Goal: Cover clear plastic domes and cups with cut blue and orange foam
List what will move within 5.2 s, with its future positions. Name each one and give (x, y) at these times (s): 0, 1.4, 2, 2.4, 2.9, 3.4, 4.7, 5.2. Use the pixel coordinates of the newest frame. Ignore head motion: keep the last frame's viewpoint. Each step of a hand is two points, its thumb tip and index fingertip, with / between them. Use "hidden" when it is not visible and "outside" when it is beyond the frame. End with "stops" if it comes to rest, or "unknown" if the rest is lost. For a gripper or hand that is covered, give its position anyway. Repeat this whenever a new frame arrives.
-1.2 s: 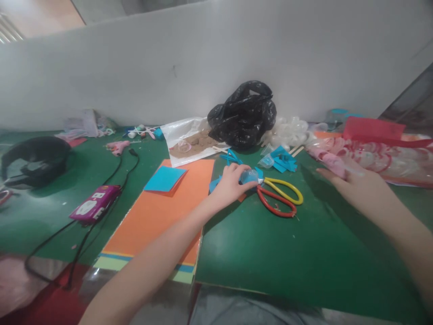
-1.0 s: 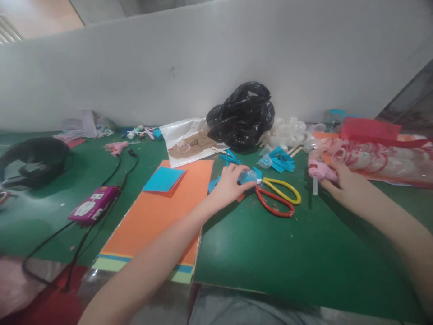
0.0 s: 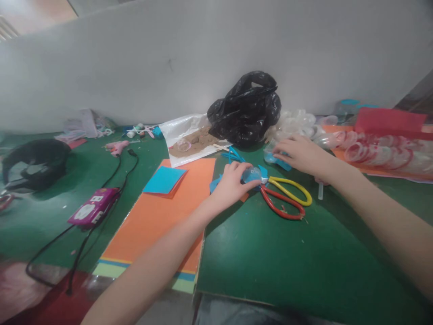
clear plastic cup: (271, 154) (256, 163) (256, 164) (256, 164) (254, 165) (263, 165) (262, 171) (261, 172)
left hand: (261, 182)/(254, 169) (262, 181)/(254, 170) (262, 182)/(256, 172) (262, 182)/(256, 171) (260, 181)/(256, 169) (259, 177)/(255, 161) (254, 176)/(256, 161) (255, 175)/(257, 160)
right hand: (274, 155)/(272, 157) (266, 166)/(259, 169) (269, 171)/(258, 176) (271, 171)/(259, 176) (262, 179)/(254, 168) (260, 174)/(259, 150) (261, 176)/(255, 159) (261, 177)/(254, 161)

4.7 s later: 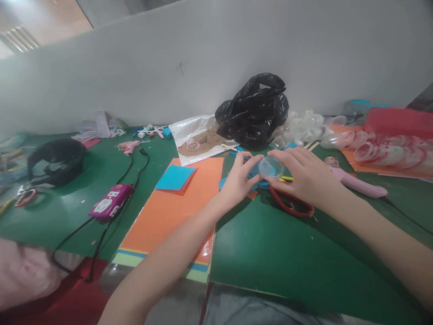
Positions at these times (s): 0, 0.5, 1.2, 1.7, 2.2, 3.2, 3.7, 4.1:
clear plastic cup: (271, 168) (271, 168) (271, 167) (272, 168) (272, 168) (267, 161) (257, 151) (257, 151)
left hand: (262, 174)/(264, 159) (263, 173)/(265, 158) (261, 172)/(265, 158) (260, 172)/(264, 157) (261, 172)/(264, 157) (265, 173)/(262, 156) (264, 169)/(256, 161) (264, 168)/(253, 167)
right hand: (269, 173)/(264, 157) (269, 174)/(263, 158) (271, 174)/(266, 156) (270, 173)/(267, 156) (270, 173)/(268, 156) (267, 175)/(272, 141) (269, 175)/(271, 163) (278, 170)/(273, 168)

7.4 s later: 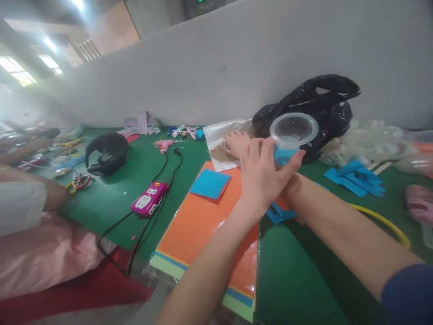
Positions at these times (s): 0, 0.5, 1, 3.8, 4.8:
clear cup with blue foam: (283, 158) (294, 161) (307, 173) (287, 162) (273, 164)
clear plastic cup: (293, 133) (307, 137) (329, 157) (276, 142) (275, 147)
pink-rimmed clear cup: hidden hidden (247, 137) (255, 119) (289, 122)
left hand: (302, 153)/(278, 141) (316, 157)/(289, 143) (328, 175)/(305, 155) (298, 154)/(290, 159) (285, 160)/(274, 161)

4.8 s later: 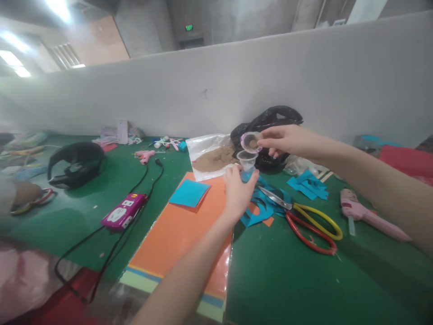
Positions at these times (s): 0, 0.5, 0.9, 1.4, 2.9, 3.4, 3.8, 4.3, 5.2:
pink-rimmed clear cup: (251, 142) (250, 150) (251, 155) (253, 154) (347, 153) hidden hidden hidden hidden
right hand: (255, 144)/(255, 143) (255, 157)/(248, 143) (259, 158)/(247, 149) (260, 161)/(254, 152) (339, 150)/(342, 151) (306, 159)/(311, 151) (314, 154)/(316, 154) (322, 150)/(322, 150) (260, 179)/(255, 180)

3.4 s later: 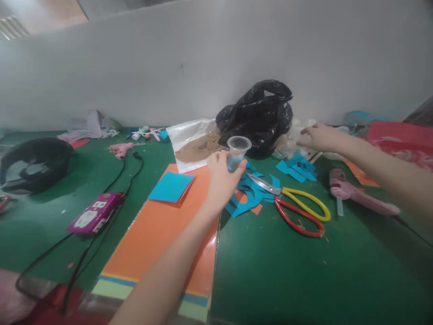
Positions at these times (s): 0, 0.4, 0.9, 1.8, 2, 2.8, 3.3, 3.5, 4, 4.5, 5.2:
clear cup with blue foam: (234, 163) (235, 163) (236, 163) (233, 160) (234, 159) (208, 153) (191, 152) (190, 151) (193, 151) (207, 156) (213, 158)
clear plastic cup: (238, 146) (239, 147) (240, 147) (237, 142) (239, 141) (207, 139) (195, 143) (194, 143) (196, 142) (208, 142) (213, 144)
small clear plastic cup: hidden (308, 136) (313, 128) hidden hidden hidden (211, 140) (210, 140) (211, 141) (210, 138) (207, 130)
left hand: (243, 162)/(235, 158) (244, 162)/(235, 158) (244, 162)/(236, 159) (241, 158)/(232, 153) (243, 159)/(233, 153) (217, 146)/(207, 147) (198, 144)/(189, 147) (198, 144)/(189, 147) (201, 145)/(192, 146) (214, 153)/(204, 152) (220, 156)/(212, 155)
right hand: (295, 141)/(300, 133) (303, 136)/(305, 136) (311, 131)/(311, 131) (248, 166)/(243, 167) (251, 171)/(242, 169) (216, 144)/(214, 137) (214, 143)/(211, 136) (214, 145)/(212, 138) (208, 134)/(210, 134) unknown

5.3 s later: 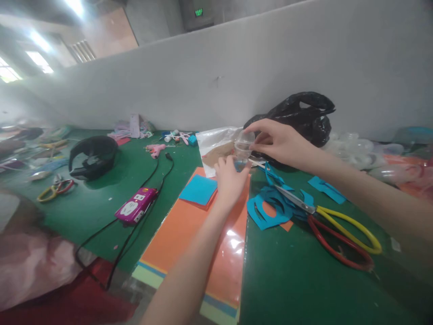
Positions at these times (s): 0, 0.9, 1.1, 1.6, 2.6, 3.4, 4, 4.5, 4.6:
clear cup with blue foam: (240, 164) (233, 161) (232, 159) (250, 164) (279, 183) (283, 190) (288, 195) stops
clear plastic cup: (242, 151) (235, 147) (234, 146) (254, 149) (289, 171) (290, 178) (297, 184) (300, 188) (300, 188)
small clear plastic cup: (246, 138) (245, 141) (243, 149) (245, 146) (251, 137) stops
left hand: (249, 163)/(239, 161) (241, 159)/(231, 156) (242, 157)/(231, 154) (260, 164)/(251, 162) (291, 188)/(283, 177) (296, 197)/(288, 187) (299, 201)/(295, 190) (297, 204)/(293, 193) (297, 204)/(293, 193)
right hand: (248, 146)/(241, 137) (247, 143)/(248, 136) (243, 147)/(245, 140) (302, 160)/(295, 155) (371, 202)/(361, 203) (411, 205)/(411, 219) (356, 259)/(341, 273) unknown

